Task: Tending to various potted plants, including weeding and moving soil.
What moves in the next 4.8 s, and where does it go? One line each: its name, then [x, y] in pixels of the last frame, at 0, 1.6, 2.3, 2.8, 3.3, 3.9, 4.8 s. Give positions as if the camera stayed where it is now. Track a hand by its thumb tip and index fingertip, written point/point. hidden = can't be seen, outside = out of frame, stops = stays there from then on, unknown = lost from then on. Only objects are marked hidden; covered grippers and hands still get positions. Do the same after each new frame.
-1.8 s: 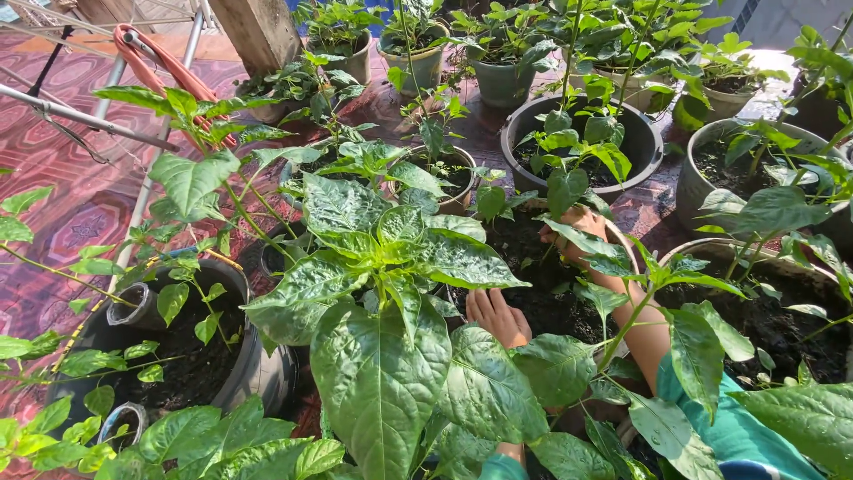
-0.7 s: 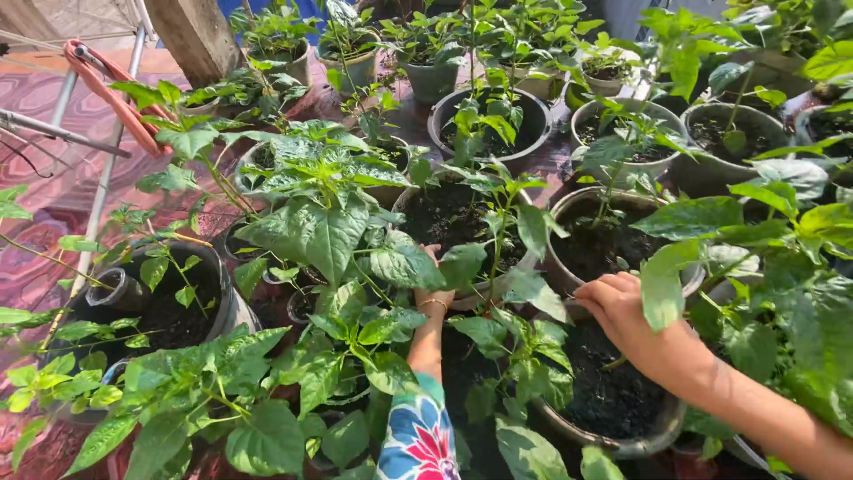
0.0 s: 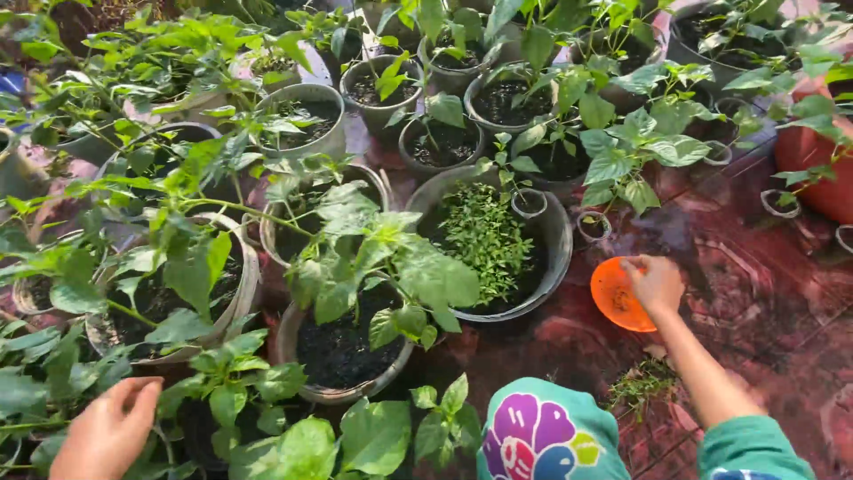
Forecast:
left hand: [158, 386]/[153, 381] [247, 313]/[250, 316] [176, 293]/[190, 289] [203, 324]/[210, 309] [154, 405]/[179, 394] [141, 384]/[145, 374] [33, 378]/[52, 359]
right hand: [624, 262]/[629, 259] [626, 297]/[636, 289] [413, 113]/[421, 112] [59, 268]/[52, 256] [141, 321]/[133, 308] [234, 287]/[232, 293] [221, 298]/[223, 299]

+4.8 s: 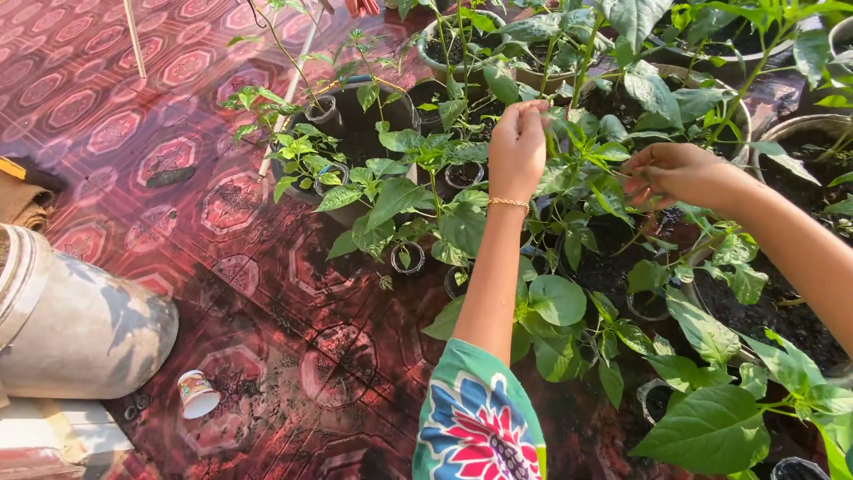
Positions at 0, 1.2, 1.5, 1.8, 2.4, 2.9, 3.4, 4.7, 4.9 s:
left hand: [533, 108]/[543, 105] outside outside outside outside outside outside outside outside
right hand: [640, 172]/[629, 173] outside outside outside outside outside outside outside outside

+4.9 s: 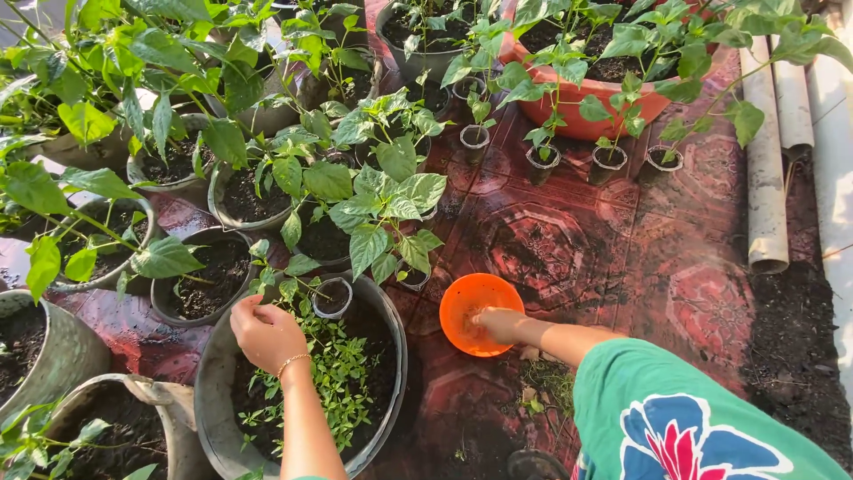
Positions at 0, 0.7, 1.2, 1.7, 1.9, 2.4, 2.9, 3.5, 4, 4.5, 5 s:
orange plastic bowl: [481, 315] [481, 315] [481, 315] [474, 307] [477, 303] [476, 302] [533, 252] [639, 198] [600, 179] [499, 191] [486, 184]
left hand: [258, 308]/[257, 300] [327, 349]/[328, 350] [428, 332]/[429, 334] [439, 321]/[430, 297] [443, 316]/[432, 286] [443, 301]/[432, 285] [492, 250]/[487, 242] [584, 208]/[578, 204] [554, 195]/[540, 198] [465, 199]/[452, 192] [475, 189]/[460, 182]
right hand: [489, 328]/[475, 319] [494, 314]/[476, 312] [515, 291]/[497, 278] [564, 303]/[551, 286] [551, 307]/[542, 289] [511, 296]/[510, 290] [566, 248]/[568, 243] [664, 184]/[658, 180] [633, 167]/[619, 161] [523, 195]/[523, 182] [519, 188]/[519, 169]

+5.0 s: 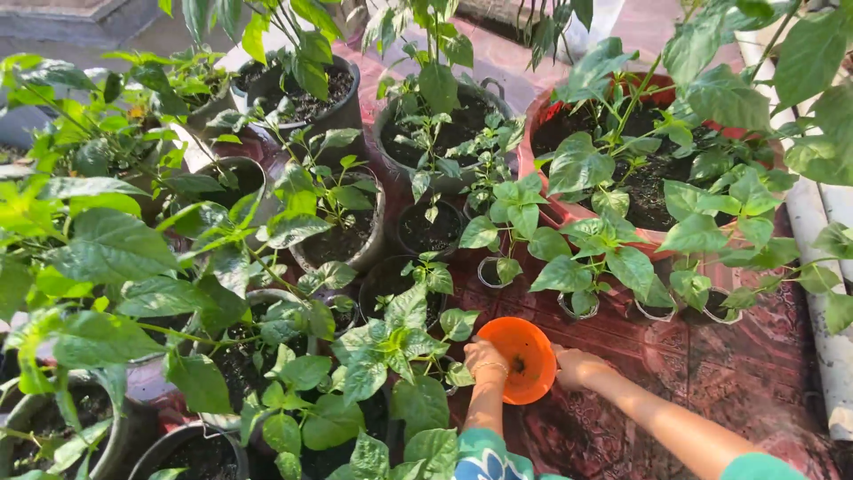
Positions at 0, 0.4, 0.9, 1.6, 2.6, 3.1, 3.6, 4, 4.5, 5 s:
left hand: [500, 348]/[483, 336] [543, 234]/[544, 235] [705, 107]/[695, 101] [658, 177]/[621, 116] [623, 134]/[620, 104] [625, 121]/[628, 97] [638, 116]/[634, 94] [640, 121]/[627, 94] [631, 122]/[620, 100] [633, 120]/[625, 100]
right hand: [553, 369]/[553, 336] [601, 240]/[598, 255] [739, 55]/[722, 47] [610, 171]/[591, 162] [613, 170]/[604, 168] [621, 167]/[615, 165] [636, 178]/[630, 173] [625, 183]/[631, 168] [630, 166]/[635, 168] [625, 175]/[630, 175]

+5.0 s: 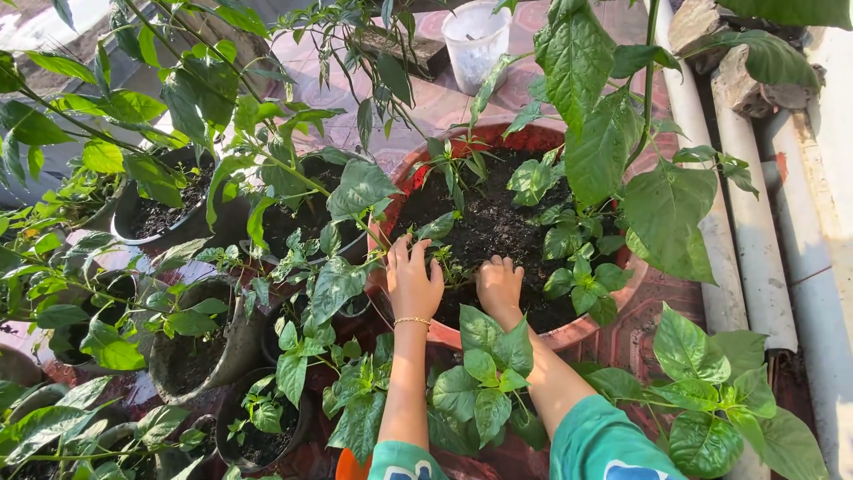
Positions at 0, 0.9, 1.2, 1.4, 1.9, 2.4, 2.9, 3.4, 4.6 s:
left hand: [434, 262]/[426, 242] [486, 307]/[466, 242] [471, 359]/[483, 281] [486, 423]/[483, 298] [480, 410]/[465, 287] [478, 409]/[464, 286] [477, 414]/[464, 292] [477, 409]/[462, 291] [482, 405]/[460, 290]
right hand: [478, 276]/[484, 274] [531, 265]/[528, 263] [511, 275]/[511, 272] [505, 290]/[509, 283] [512, 300]/[518, 283] [511, 307]/[526, 303] [511, 305]/[511, 298] [513, 301]/[514, 295] [498, 297]/[495, 294]

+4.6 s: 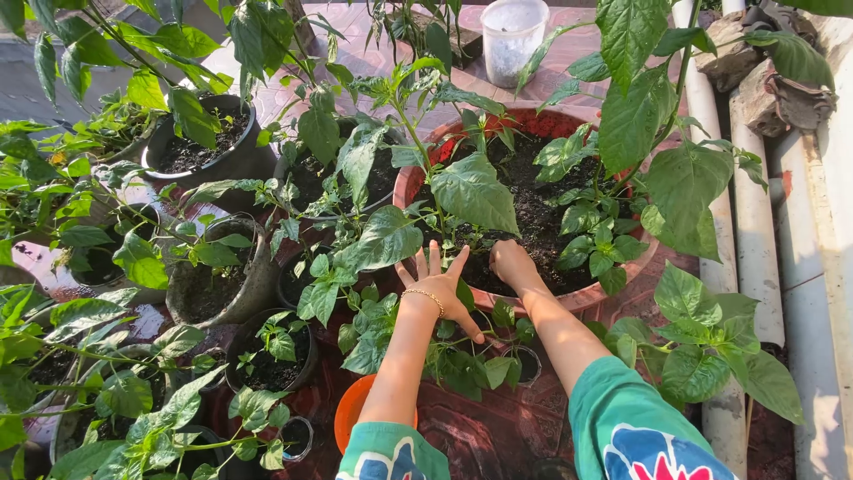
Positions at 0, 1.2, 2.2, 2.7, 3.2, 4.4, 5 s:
left hand: [478, 346]/[463, 243] [487, 340]/[464, 239] [504, 347]/[474, 263] [502, 348]/[476, 260] [501, 349]/[481, 259] stops
right hand: [494, 266]/[492, 263] [500, 236]/[507, 235] [474, 252]/[473, 245] [470, 251]/[474, 252] [478, 252]/[481, 250] [503, 232]/[506, 225] [493, 217]/[495, 203]

